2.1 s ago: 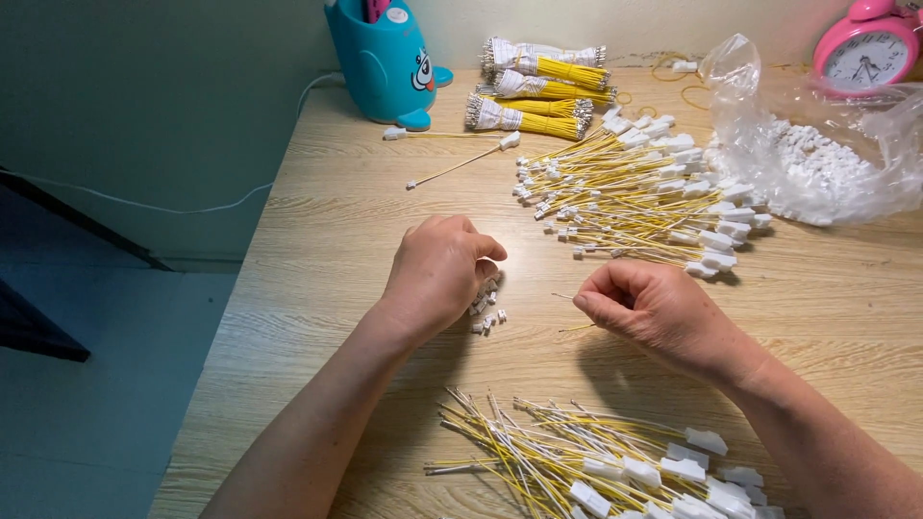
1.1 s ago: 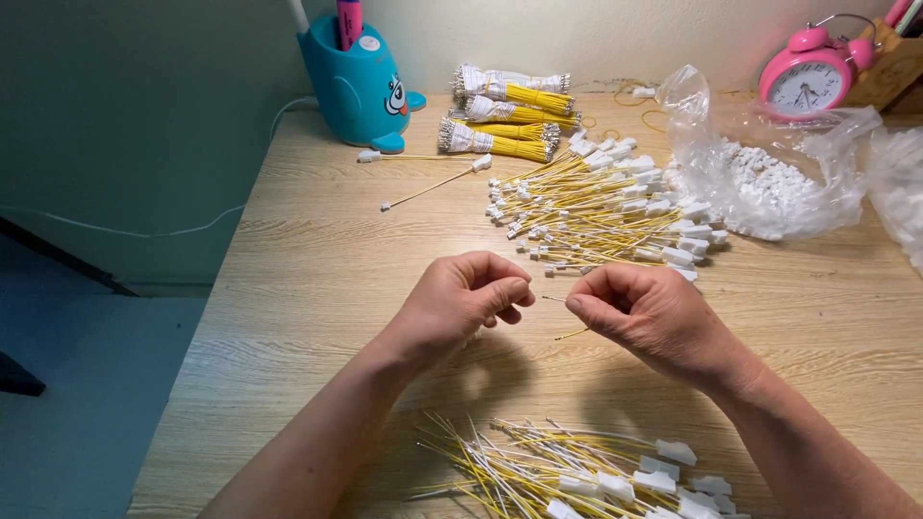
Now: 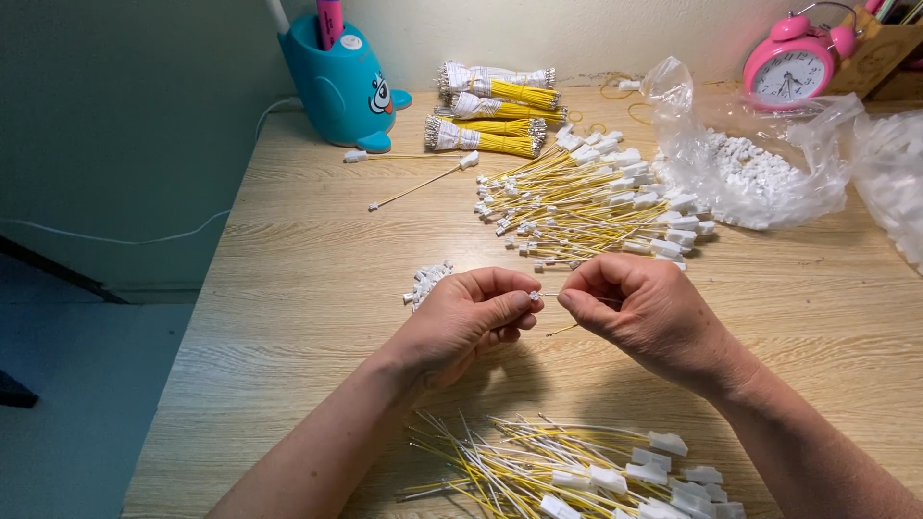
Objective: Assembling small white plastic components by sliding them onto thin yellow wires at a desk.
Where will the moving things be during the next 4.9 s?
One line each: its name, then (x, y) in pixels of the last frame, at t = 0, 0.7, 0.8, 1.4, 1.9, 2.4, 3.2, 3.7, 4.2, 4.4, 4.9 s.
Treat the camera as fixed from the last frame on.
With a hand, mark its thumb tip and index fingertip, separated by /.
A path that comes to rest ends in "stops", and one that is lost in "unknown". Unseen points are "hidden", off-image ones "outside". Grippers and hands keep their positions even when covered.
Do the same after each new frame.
yellow and white wire pair with white plug: (606, 301) (605, 301) (605, 301) (604, 301) (601, 306) (601, 302) (600, 306) (594, 305) (590, 308) (594, 306) (584, 296)
left hand: (531, 297)/(536, 289) (531, 298)/(537, 290) (532, 300)/(537, 292) (534, 300)/(539, 293) (537, 299)/(539, 290) (535, 294)/(530, 277) (544, 303)/(538, 282) (543, 304)/(537, 281) (544, 305)/(539, 281) (541, 295)/(532, 270) (527, 282)/(524, 270)

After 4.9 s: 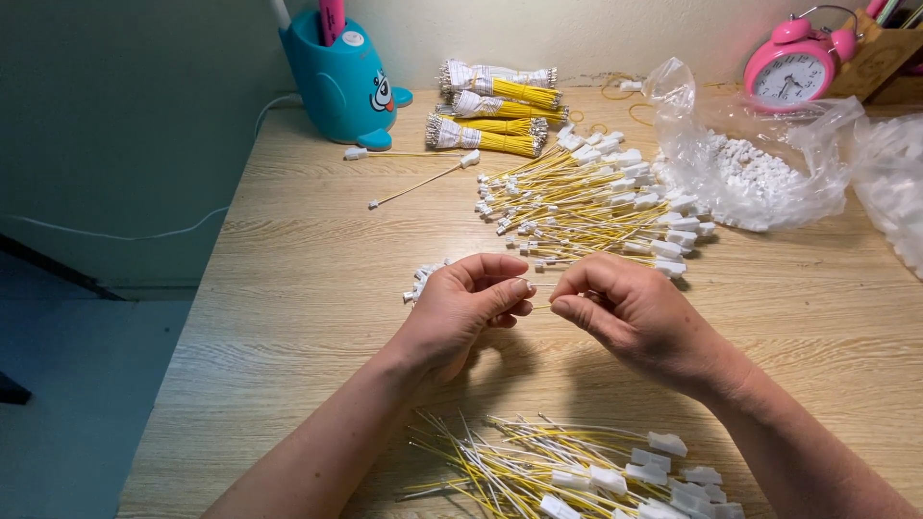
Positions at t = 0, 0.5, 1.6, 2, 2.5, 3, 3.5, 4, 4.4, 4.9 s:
yellow and white wire pair with white plug: (586, 297) (581, 295) (595, 295) (595, 296) (598, 299) (602, 299) (594, 307) (590, 310) (592, 272) (581, 262)
small white connector housing: (528, 285) (534, 285) (537, 289) (538, 289) (538, 292) (539, 294) (543, 298) (541, 300) (521, 273) (501, 264)
left hand: (528, 283)/(525, 270) (528, 279)/(526, 268) (528, 284)/(528, 272) (528, 286)/(528, 273) (530, 289)/(531, 275) (533, 291)/(533, 276) (540, 295)/(535, 279) (542, 300)/(540, 284) (517, 276)/(520, 249) (503, 266)/(504, 243)
right hand: (557, 299)/(556, 304) (559, 298)/(552, 296) (563, 288)/(573, 296) (564, 290)/(571, 295) (561, 293)/(571, 298) (564, 291)/(573, 298) (559, 293)/(574, 305) (551, 299)/(563, 305) (583, 306)/(583, 238) (647, 272)/(634, 267)

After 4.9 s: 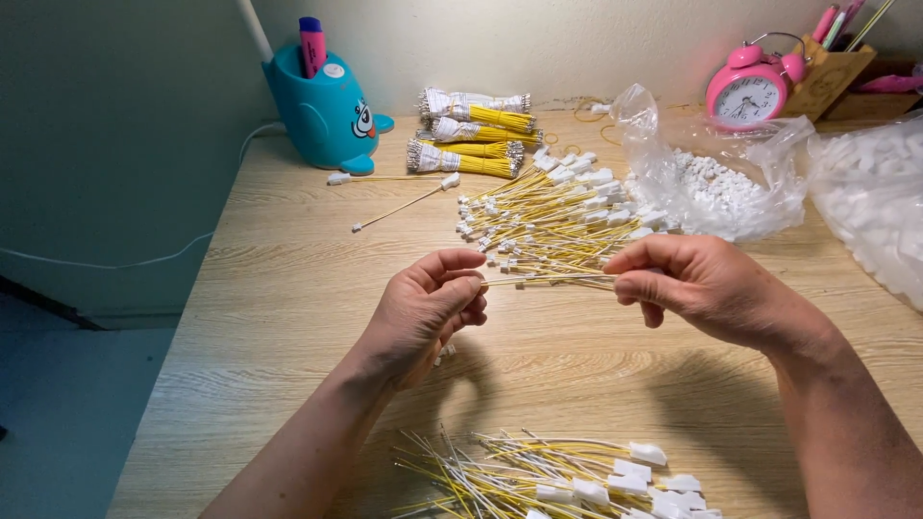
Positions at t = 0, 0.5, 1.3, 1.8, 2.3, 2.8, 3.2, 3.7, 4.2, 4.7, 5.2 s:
yellow and white wire pair with white plug: (557, 278) (561, 286) (572, 289) (572, 289) (572, 289) (572, 289) (572, 289) hidden hidden hidden hidden
small white connector housing: (482, 283) (492, 289) (517, 288) (517, 288) (517, 288) (517, 288) (517, 288) hidden hidden hidden hidden
yellow and white wire pair with white plug: hidden hidden (573, 443) (573, 443) (567, 451) (578, 333) (578, 310) (562, 315) (533, 318) (531, 341) (537, 331)
left hand: (482, 284)/(483, 263) (489, 290)/(486, 265) (496, 300)/(507, 279) (519, 330)/(537, 314) (526, 338)/(543, 323) (524, 323)/(543, 323) (511, 325)/(521, 313) (517, 328)/(520, 295) (425, 263)/(434, 238) (453, 360)/(454, 343) (477, 329)/(478, 325)
right hand: (620, 286)/(608, 281) (628, 264)/(624, 302) (632, 448)/(629, 433) (635, 459)/(638, 461) (640, 474)/(615, 457) (647, 345)/(647, 344) (652, 325)/(653, 318) (521, 313)/(520, 323) (531, 314)/(530, 317) (521, 325)/(521, 329) (527, 317)/(527, 321)

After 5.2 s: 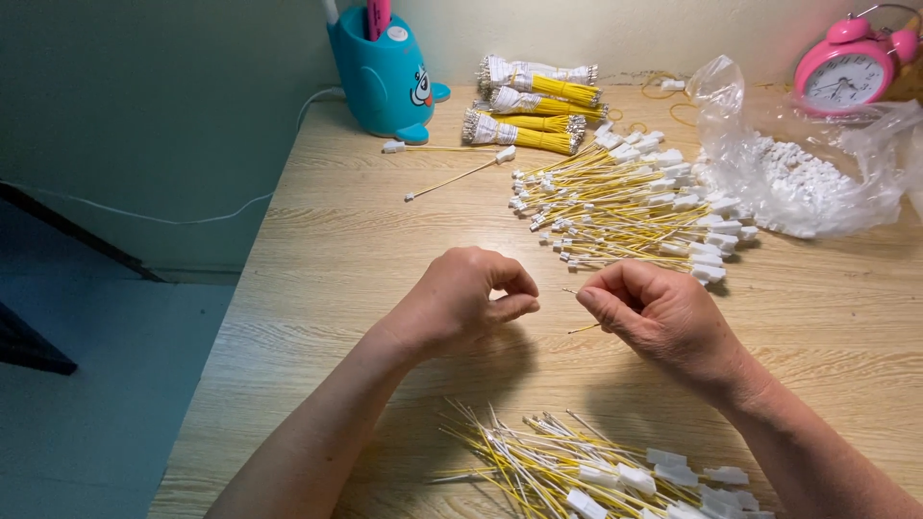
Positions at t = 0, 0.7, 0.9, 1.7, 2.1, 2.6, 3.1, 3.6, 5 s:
yellow and white wire pair with white plug: (591, 313) (605, 310) (608, 308) (646, 298) (646, 301) (644, 304) (641, 307) (639, 311) (639, 315)
small white connector housing: hidden (559, 272) (555, 267) (573, 280) (575, 290) (576, 294) (577, 297) stops
left hand: (531, 305)/(532, 301) (560, 275)/(566, 265) (554, 265)/(560, 262) (564, 277)/(573, 271) (566, 289)/(571, 272) (568, 293)/(570, 275) (571, 296)/(569, 276) (576, 301)/(574, 278) (576, 301)/(575, 280)
right hand: (584, 297)/(583, 301) (598, 293)/(597, 297) (601, 288)/(601, 294) (607, 286)/(609, 290) (602, 292)/(608, 297) (602, 297)/(604, 303) (605, 299)/(611, 307) (607, 299)/(617, 313) (614, 302)/(613, 312)

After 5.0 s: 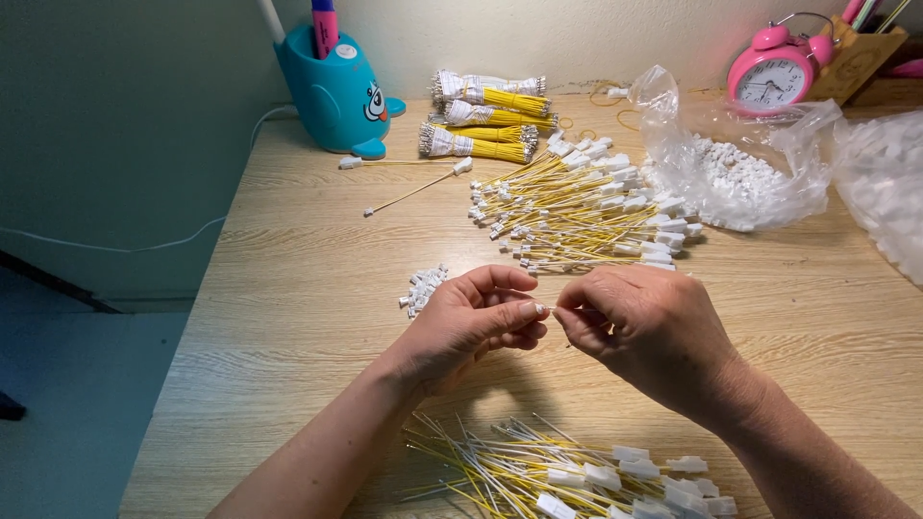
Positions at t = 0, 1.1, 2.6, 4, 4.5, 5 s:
yellow and white wire pair with white plug: (594, 316) (596, 311) (586, 317) (581, 295) (585, 297) (589, 301)
small white connector housing: (539, 307) (530, 300) (540, 309) (531, 290) stops
right hand: (568, 306)/(567, 315) (575, 293)/(567, 309) (552, 307)/(559, 313) (554, 296)/(567, 304) (552, 293)/(565, 303) (559, 290)/(569, 302)

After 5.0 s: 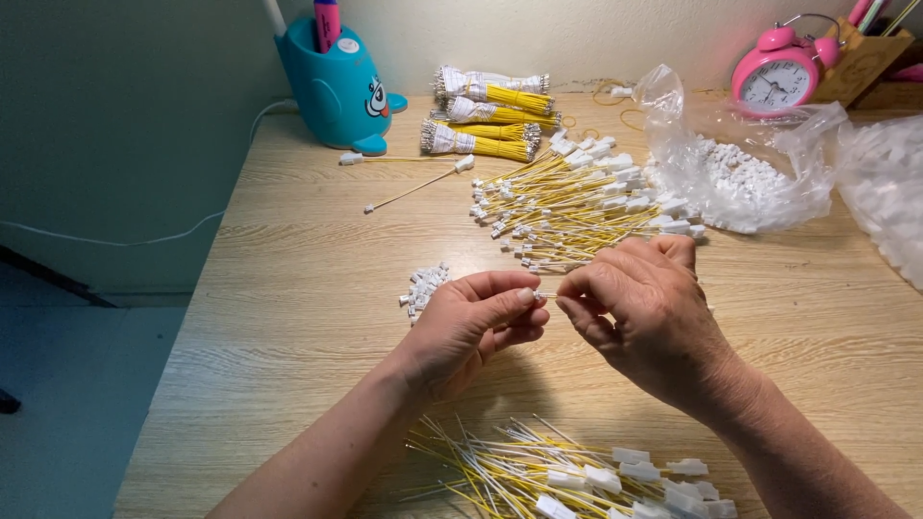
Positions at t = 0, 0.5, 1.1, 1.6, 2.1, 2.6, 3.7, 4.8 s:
yellow and white wire pair with white plug: (591, 301) (591, 308) (591, 315) (594, 312) (612, 308) (571, 269) (585, 272) (585, 272)
small white connector housing: (535, 294) (541, 301) (545, 307) (547, 303) (551, 303) (502, 270) (528, 268) (528, 268)
left hand: (531, 298)/(536, 285) (534, 302)/(540, 289) (539, 309)/(546, 295) (539, 307)/(547, 291) (542, 305)/(547, 296) (496, 273)/(502, 265) (509, 274)/(516, 254) (530, 302)/(545, 294)
right hand: (562, 290)/(572, 303) (558, 291)/(574, 308) (563, 295)/(576, 318) (562, 288)/(573, 313) (567, 306)/(565, 300) (633, 278)/(622, 270) (651, 237)/(642, 238) (646, 346)/(654, 346)

